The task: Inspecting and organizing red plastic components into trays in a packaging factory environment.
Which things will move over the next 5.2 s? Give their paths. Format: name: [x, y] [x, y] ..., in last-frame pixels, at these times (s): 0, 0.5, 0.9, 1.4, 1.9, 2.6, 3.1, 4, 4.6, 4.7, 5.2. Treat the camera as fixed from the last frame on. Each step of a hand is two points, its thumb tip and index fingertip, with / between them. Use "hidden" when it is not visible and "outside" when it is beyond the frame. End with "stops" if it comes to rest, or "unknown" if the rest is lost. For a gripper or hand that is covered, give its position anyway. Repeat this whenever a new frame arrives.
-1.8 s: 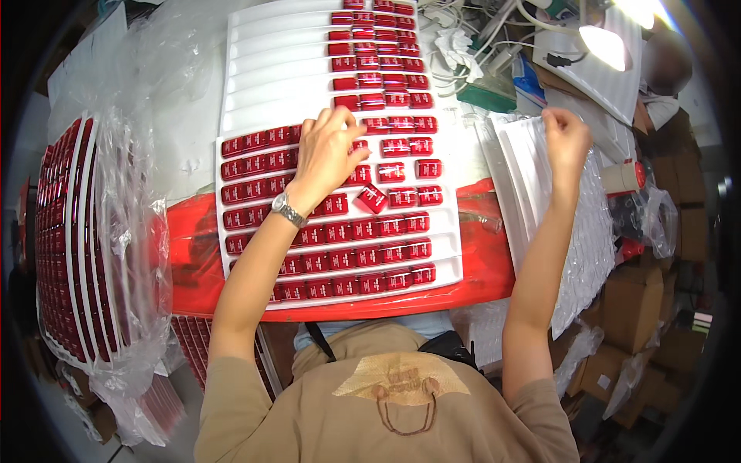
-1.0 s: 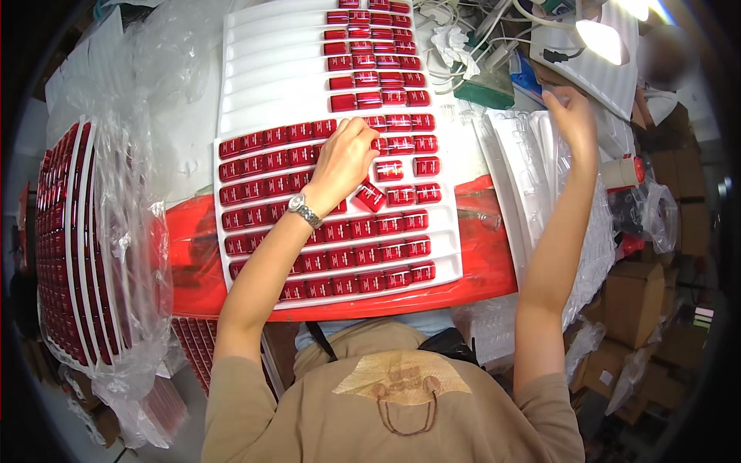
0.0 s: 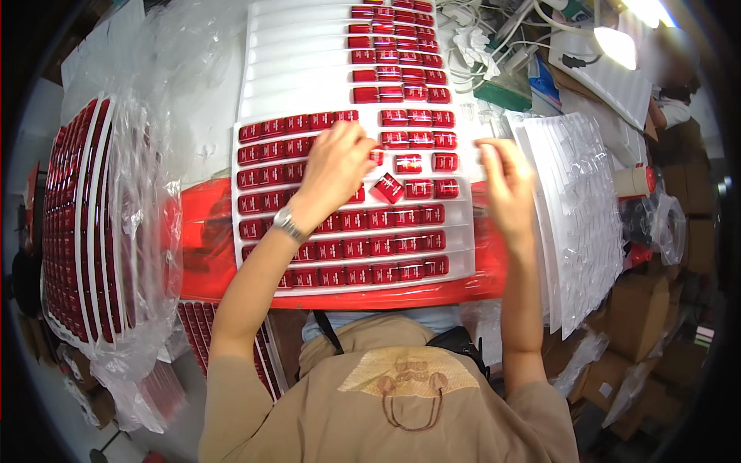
red plastic cap: [375, 157] [394, 164] stops
red plastic cap: [389, 188] [395, 192] [396, 201] [383, 188] [398, 190] stops
red plastic cap: hidden hidden [345, 168] hidden hidden hidden [353, 166] [369, 165] stops
red plastic cap: hidden [345, 143] [345, 143] [345, 143] [345, 143] [345, 143] [345, 143] [344, 142] [374, 164] [372, 157] [364, 133]
clear plastic insert: hidden hidden hidden hidden hidden [386, 139] [391, 164] hidden hidden hidden hidden
clear plastic insert: hidden hidden hidden hidden hidden hidden hidden [512, 178] [394, 159] hidden hidden
left hand: [371, 164]/[368, 144] [391, 198]/[398, 179] [397, 218]/[397, 189] [382, 200]/[381, 182] [362, 200]/[356, 180] [368, 198]/[365, 177] [345, 179]/[341, 159] [342, 150]/[340, 132] [375, 161]/[378, 150] [380, 175]/[384, 159] [368, 146]/[364, 122]
right hand: [478, 147]/[475, 141] [569, 167]/[577, 157] [455, 200]/[458, 171] [543, 176]/[556, 154] [445, 162]/[451, 150] [409, 147]/[411, 131] [399, 166]/[403, 155] [520, 169]/[515, 163] [399, 142]/[406, 152] [381, 155]/[389, 157] [562, 131]/[573, 118]

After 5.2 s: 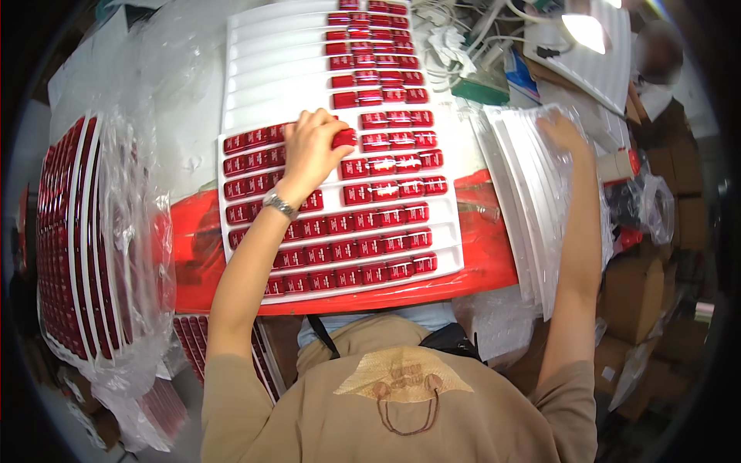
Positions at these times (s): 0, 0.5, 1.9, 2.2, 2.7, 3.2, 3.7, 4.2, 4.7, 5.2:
red plastic cap: [326, 124] [329, 123] [341, 124] stops
red plastic cap: hidden hidden hidden hidden [301, 153] [334, 145] [298, 151] [308, 150] [273, 135] [308, 151]
clear plastic insert: hidden hidden hidden hidden hidden [382, 126] [325, 147] hidden hidden hidden
clear plastic insert: hidden hidden hidden hidden hidden hidden hidden [362, 137] [329, 151] [393, 144]
left hand: [349, 151]/[343, 127] [325, 130]/[322, 116] [330, 145]/[329, 127] [329, 135]/[324, 120] [298, 162]/[295, 147] [336, 160]/[327, 141] [301, 161]/[293, 144] [306, 157]/[302, 143] [273, 147]/[271, 136] [312, 175]/[308, 159]
right hand: [541, 122]/[552, 108] [519, 96]/[522, 87] [331, 135]/[352, 112] [534, 115]/[552, 118] [539, 137]/[544, 133] [372, 107]/[370, 112] [404, 115]/[391, 126] [366, 138]/[361, 123] [331, 158]/[341, 136] [401, 148]/[403, 137]

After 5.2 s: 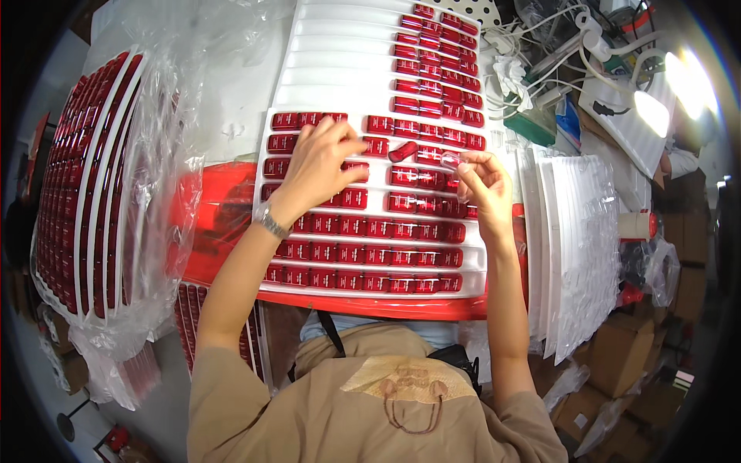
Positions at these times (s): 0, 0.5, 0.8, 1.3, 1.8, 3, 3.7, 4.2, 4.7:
red plastic cap: hidden hidden hidden hidden [332, 142] [351, 144] stops
red plastic cap: [311, 118] [311, 118] [311, 118] hidden hidden hidden hidden [326, 130] [310, 118]
clear plastic insert: [452, 161] [383, 172] hidden hidden hidden hidden hidden hidden hidden
clear plastic insert: hidden hidden hidden hidden hidden hidden [422, 116] [380, 139] hidden
left hand: [363, 170]/[363, 153] [362, 184]/[358, 165] [371, 172]/[370, 151] [365, 155]/[369, 138] [325, 150]/[327, 131] [339, 128]/[341, 111] [342, 126]/[341, 113] [330, 141]/[334, 121] [312, 122]/[311, 107]
right hand: [460, 167]/[462, 156] [405, 164]/[413, 151] [403, 145]/[405, 138] [399, 145]/[399, 126] [437, 146]/[434, 141] [585, 182]/[583, 171] [427, 118]/[420, 115] [395, 138]/[387, 130] [361, 121]/[368, 125]

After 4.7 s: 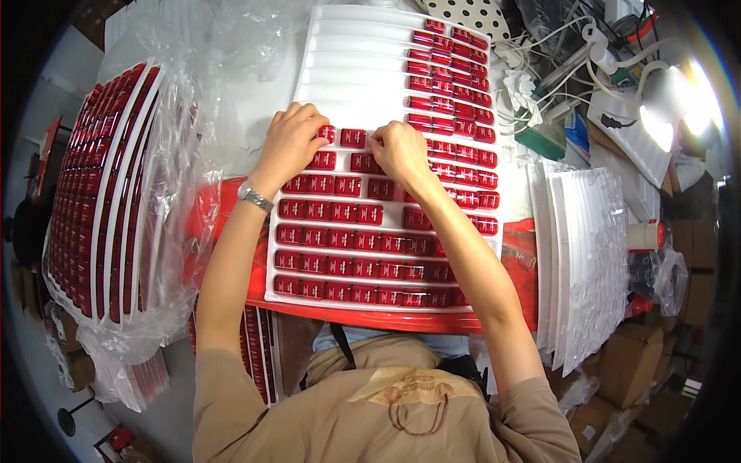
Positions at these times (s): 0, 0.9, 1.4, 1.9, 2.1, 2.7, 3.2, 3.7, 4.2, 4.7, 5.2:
red plastic cap: [323, 134] [363, 162] [340, 137] stops
red plastic cap: [323, 160] [323, 160] [323, 160] [323, 160] [322, 159] [340, 185] [325, 157] [340, 161] stops
red plastic cap: [295, 161] [295, 161] [295, 161] [295, 161] [295, 161] [295, 161] [308, 160] [320, 159] [332, 204] [315, 158] [315, 158]
red plastic cap: [347, 185] [347, 185] [347, 185] [347, 185] [347, 185] [347, 185] [347, 185] [347, 185] [356, 188] [365, 192] [374, 195]
clear plastic insert: hidden hidden hidden hidden hidden [375, 168] [435, 143] [405, 163] hidden hidden hidden
left hand: [325, 139]/[324, 125] [377, 173]/[370, 147] [312, 133]/[318, 116] [313, 147]/[312, 131] [320, 164]/[320, 150] [342, 193]/[337, 173] [326, 162]/[328, 146] [325, 170]/[323, 149] [343, 217]/[339, 192] [372, 188]/[371, 170] [362, 210]/[363, 191]
right hand: [373, 138]/[380, 142] [498, 142]/[497, 122] [592, 161]/[598, 154] [605, 191]/[615, 190] [611, 185]/[618, 182] [381, 172]/[385, 160] [432, 116]/[422, 119] [408, 135]/[396, 161] [333, 210]/[345, 160] [412, 183]/[423, 177] [405, 199]/[397, 184]

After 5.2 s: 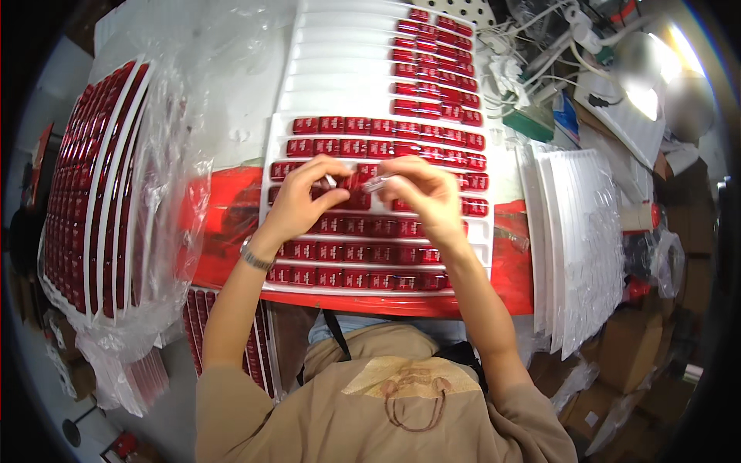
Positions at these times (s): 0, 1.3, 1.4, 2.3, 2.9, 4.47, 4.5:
red plastic cap: hidden [317, 182] [307, 172] [323, 172] stops
red plastic cap: [282, 171] hidden hidden [357, 216] [292, 172] stops
red plastic cap: [354, 200] [354, 200] [354, 200] [354, 200] [354, 200] [371, 199] [375, 199]
left hand: [347, 196]/[347, 177] [321, 190]/[319, 169] [312, 179]/[311, 161] [374, 226]/[366, 195] [303, 179]/[304, 159] [369, 215]/[374, 194] [372, 214]/[379, 192]
right hand: [388, 181]/[380, 168] [432, 165]/[442, 149] [542, 158]/[553, 150] [364, 202]/[368, 177] [596, 191]/[605, 182] [351, 147]/[348, 131] [355, 137]/[355, 127]

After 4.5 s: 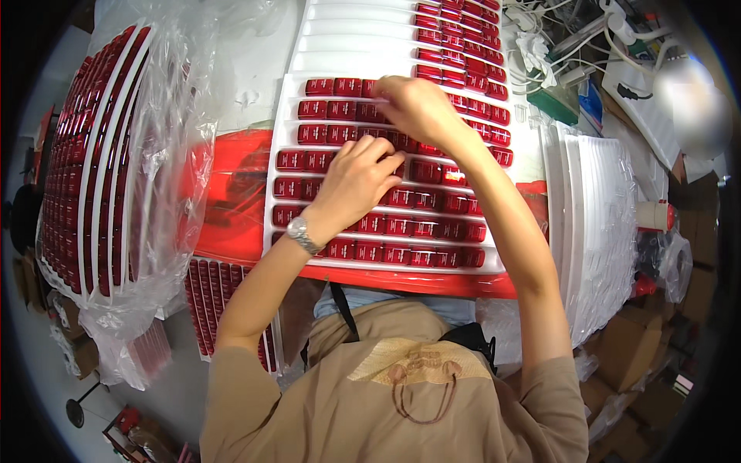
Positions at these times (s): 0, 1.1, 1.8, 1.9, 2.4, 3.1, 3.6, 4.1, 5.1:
red plastic cap: [318, 161] [325, 163] [338, 162] [337, 164] [337, 164] [337, 164] [337, 164] hidden hidden
red plastic cap: [291, 160] hidden hidden [295, 162] [312, 164] [350, 179] [323, 206] [303, 161] [303, 161]
clear plastic insert: hidden hidden hidden hidden [503, 168] [360, 185] [336, 203] hidden hidden
left hand: [392, 183]/[400, 160] [323, 173]/[325, 151] [329, 171]/[330, 145] [306, 166]/[306, 139] [330, 174]/[326, 147] [344, 189]/[345, 167] [335, 214]/[331, 186] [404, 188]/[403, 167] [456, 216]/[459, 186]
right hand: [378, 101]/[378, 90] [414, 146]/[415, 151] [598, 238]/[608, 232] [598, 234]/[606, 228] [514, 151]/[500, 143] [339, 140]/[347, 151] [349, 278]/[355, 180] [460, 229]/[455, 216] [527, 226]/[530, 213]

